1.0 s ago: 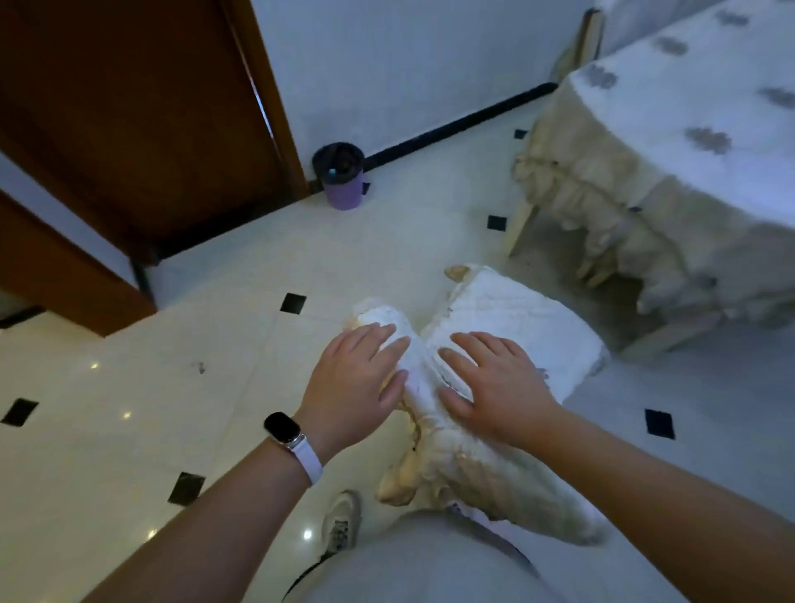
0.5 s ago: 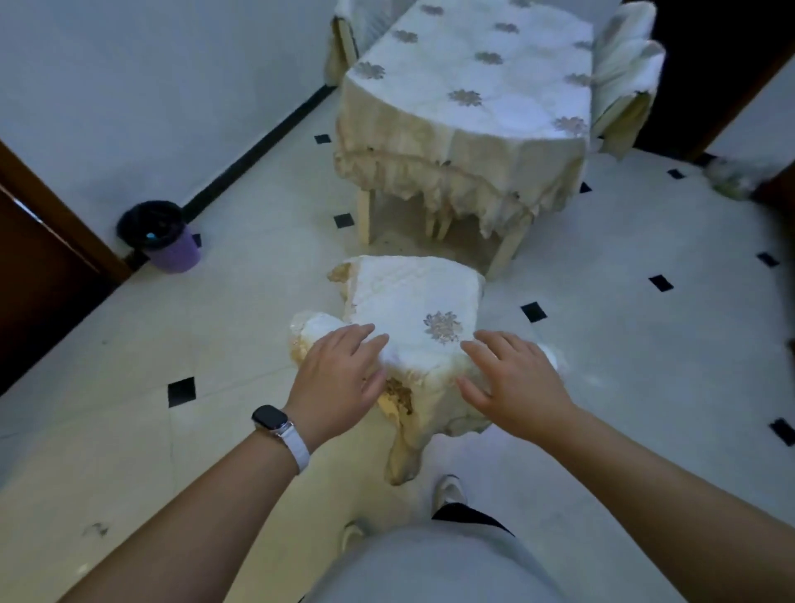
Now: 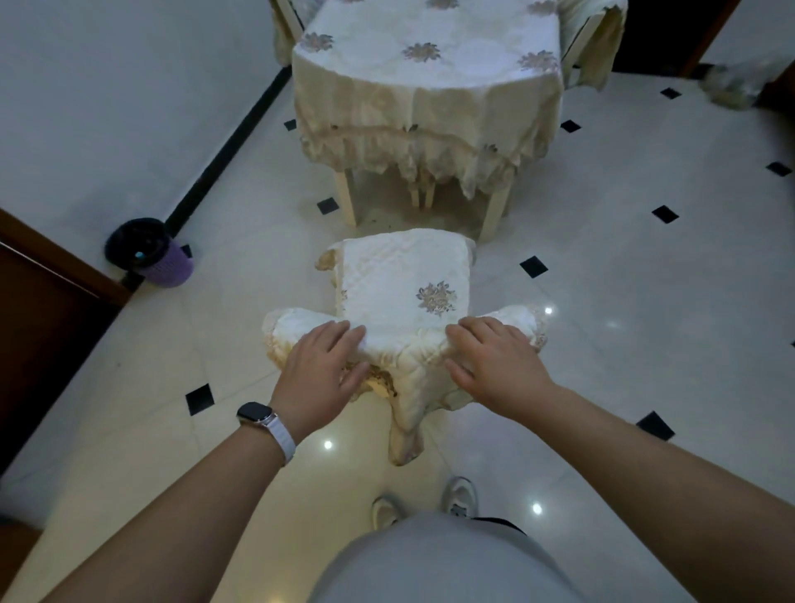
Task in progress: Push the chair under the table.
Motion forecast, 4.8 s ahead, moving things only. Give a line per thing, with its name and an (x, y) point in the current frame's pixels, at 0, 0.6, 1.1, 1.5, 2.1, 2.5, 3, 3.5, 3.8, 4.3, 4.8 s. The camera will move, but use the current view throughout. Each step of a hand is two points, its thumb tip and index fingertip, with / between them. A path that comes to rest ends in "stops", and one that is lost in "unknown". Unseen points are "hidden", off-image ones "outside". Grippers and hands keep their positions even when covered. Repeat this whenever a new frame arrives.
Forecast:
chair with white quilted cover: (406, 344) (405, 337) (385, 285) (374, 256) (383, 210) (392, 188) (388, 165) (381, 149) (382, 156) (389, 151) (390, 154)
left hand: (364, 360)/(355, 335) (355, 348)/(351, 332) (324, 272)/(327, 251) (308, 224)/(314, 214) (332, 163)/(335, 161) (346, 145)/(348, 136) (341, 116)/(343, 105) (329, 88)/(336, 93) (333, 110)/(339, 101) (350, 90)/(350, 96) (352, 97)/(353, 100)
right hand: (452, 363)/(456, 338) (452, 343)/(458, 332) (415, 271)/(425, 260) (386, 232)/(398, 226) (405, 173)/(411, 166) (415, 142)/(421, 142) (406, 122)/(408, 110) (389, 103)/(395, 96) (389, 111)/(398, 110) (403, 109)/(409, 105) (403, 110)/(410, 107)

